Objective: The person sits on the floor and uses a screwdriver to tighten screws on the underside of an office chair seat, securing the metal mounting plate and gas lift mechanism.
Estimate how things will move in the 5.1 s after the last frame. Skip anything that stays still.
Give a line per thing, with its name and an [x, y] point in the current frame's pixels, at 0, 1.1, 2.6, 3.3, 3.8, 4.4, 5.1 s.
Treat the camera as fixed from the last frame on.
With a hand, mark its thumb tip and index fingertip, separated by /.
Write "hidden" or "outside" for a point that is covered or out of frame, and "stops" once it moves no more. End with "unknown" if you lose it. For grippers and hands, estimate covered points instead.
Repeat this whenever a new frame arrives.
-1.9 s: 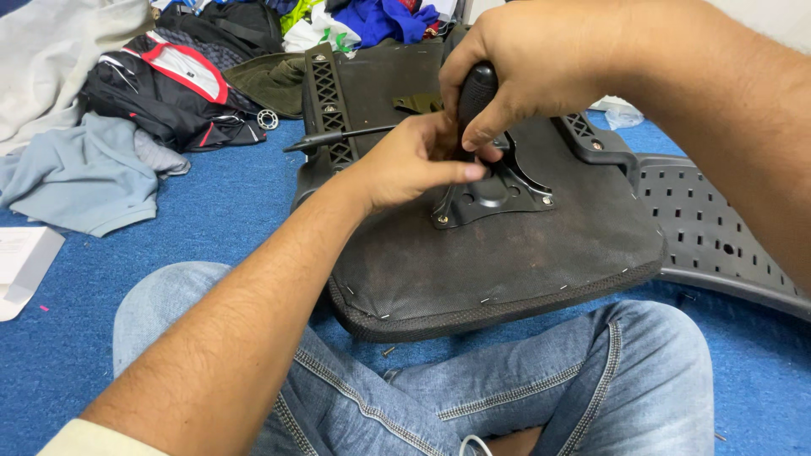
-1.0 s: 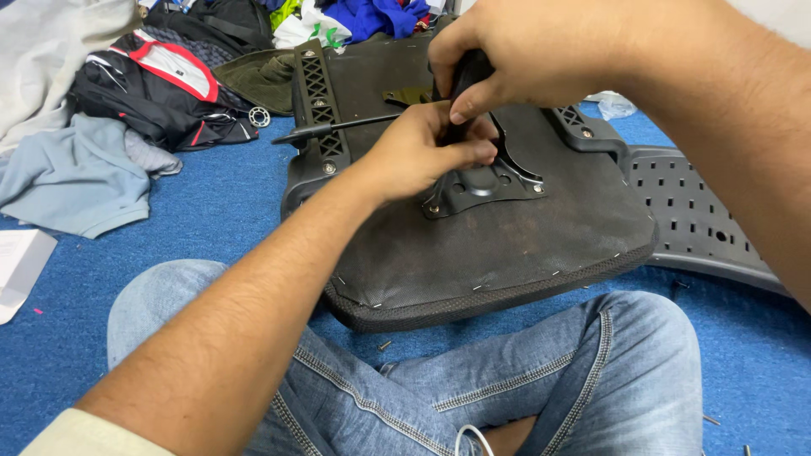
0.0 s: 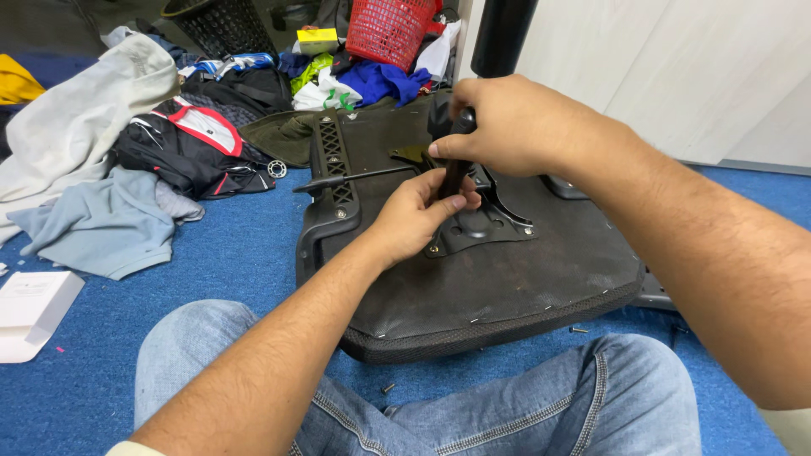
left hand: [463, 199]/[471, 188] [458, 194]/[459, 164] [458, 207]/[467, 184] [422, 244]/[424, 233] [423, 246]/[432, 242] [436, 254]/[427, 250] [439, 251]/[428, 249]
right hand: [436, 151]/[466, 121] [454, 160]/[443, 81] [448, 147]/[447, 112] [471, 126]/[454, 83] [459, 125]/[447, 81] [452, 129]/[443, 94] [456, 132]/[452, 98]

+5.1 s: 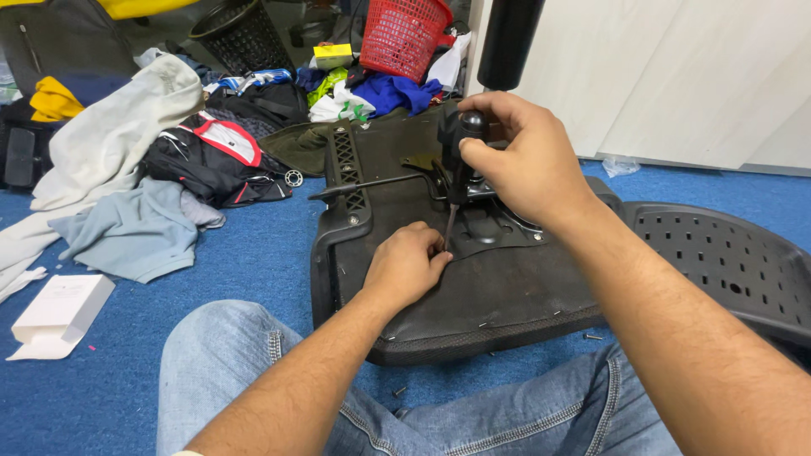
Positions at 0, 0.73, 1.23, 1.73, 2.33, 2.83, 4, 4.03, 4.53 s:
left hand: [449, 258]/[438, 255] [446, 265]/[445, 207] stops
right hand: [464, 143]/[460, 110] [450, 154]/[465, 121] [450, 156]/[460, 123] [460, 156]/[463, 120] [454, 155]/[466, 122] [461, 157]/[466, 127] [456, 157]/[464, 121] [453, 155]/[463, 120] [461, 161]/[472, 124]

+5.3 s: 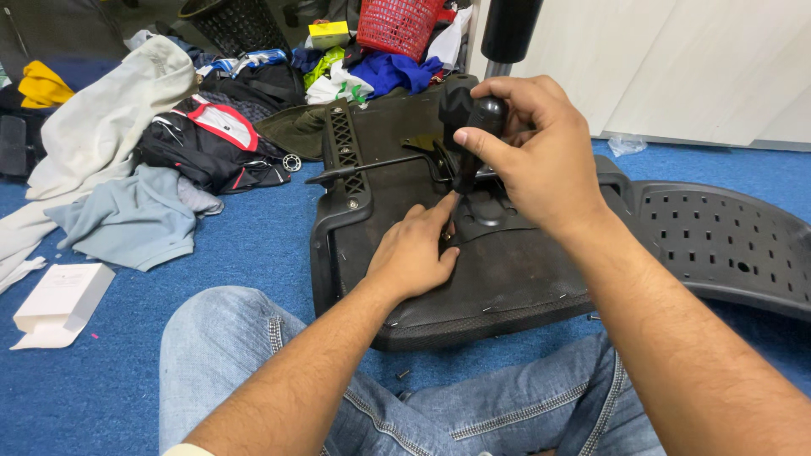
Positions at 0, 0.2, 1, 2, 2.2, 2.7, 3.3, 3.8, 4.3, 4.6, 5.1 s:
right hand: [460, 137]/[476, 94] [485, 134]/[484, 86] [491, 138]/[486, 97] [491, 130]/[500, 81] [491, 127]/[492, 82] [502, 126]/[500, 81] [504, 129]/[499, 82] [494, 129]/[505, 83] [478, 133]/[497, 94] [507, 135]/[507, 87] [501, 133]/[506, 81]

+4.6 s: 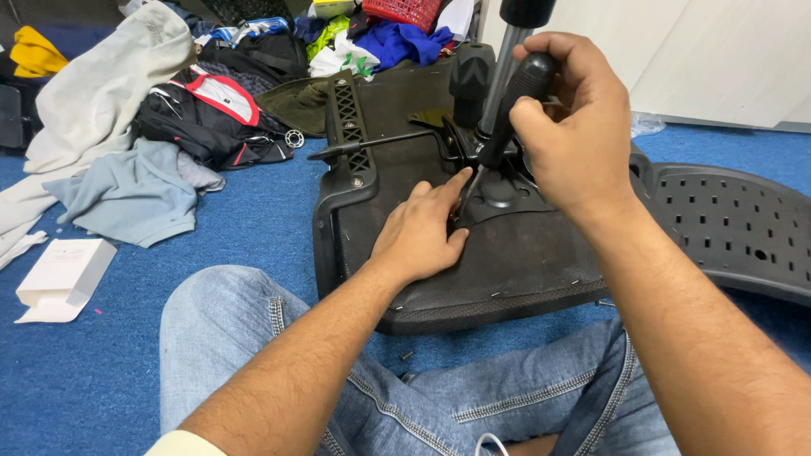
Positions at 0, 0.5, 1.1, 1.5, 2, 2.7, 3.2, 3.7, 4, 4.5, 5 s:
black-handled screwdriver: [499, 134] [500, 134] [491, 130] [491, 131] [488, 130] [565, 158] [560, 256] hidden hidden hidden hidden
left hand: [462, 235]/[467, 165] [464, 235]/[468, 165] [462, 234]/[467, 166] [459, 230]/[466, 170] [454, 214]/[469, 177] [457, 211]/[469, 192] [468, 219]/[460, 212] [432, 198]/[445, 169] [433, 196]/[441, 172] [431, 200]/[441, 178] [430, 199]/[440, 181]
right hand: [526, 103]/[529, 48] [520, 101]/[529, 42] [500, 95]/[518, 41] [494, 98]/[513, 51] [508, 92]/[502, 44] [564, 89]/[567, 47] [485, 206]/[484, 209] [447, 220]/[465, 213] [455, 214]/[456, 208] [448, 214]/[461, 210] [446, 210]/[464, 209]

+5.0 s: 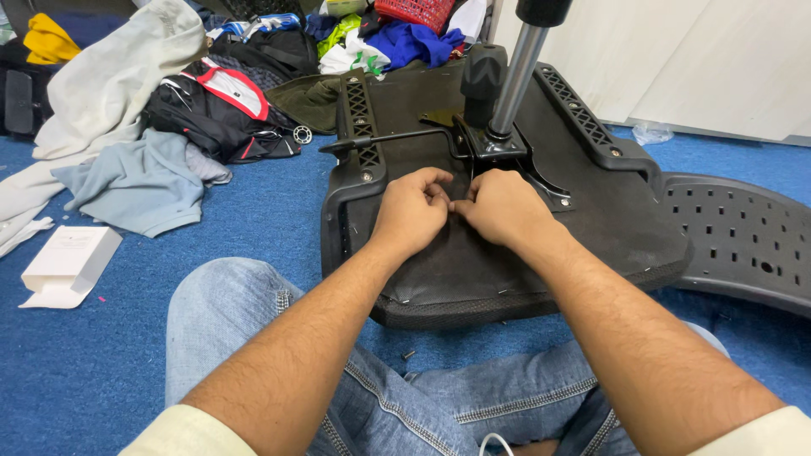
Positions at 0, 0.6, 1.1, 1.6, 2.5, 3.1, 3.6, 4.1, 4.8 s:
left hand: [439, 197]/[450, 180] [449, 183]/[447, 177] [445, 186]/[444, 175] stops

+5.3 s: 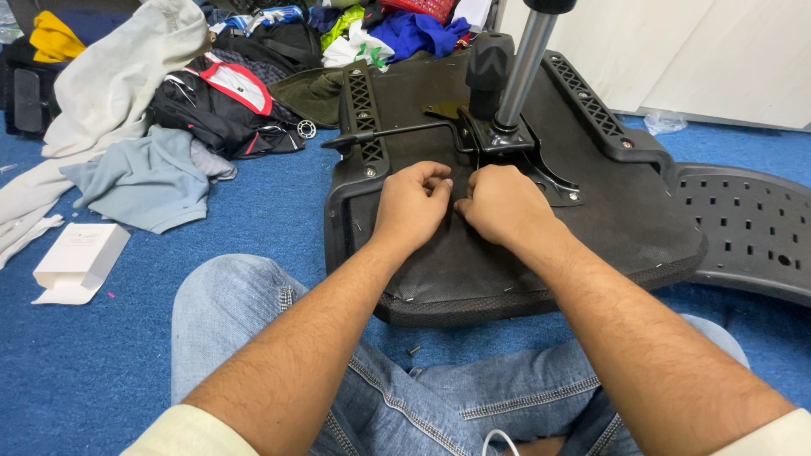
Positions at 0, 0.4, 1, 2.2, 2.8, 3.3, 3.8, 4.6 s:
right hand: [458, 208]/[476, 205] [458, 202]/[471, 203] [460, 202]/[468, 202] [465, 207]/[466, 207] [461, 207]/[474, 203] [458, 204]/[471, 197] [474, 209]/[467, 210] [468, 211]/[465, 209]

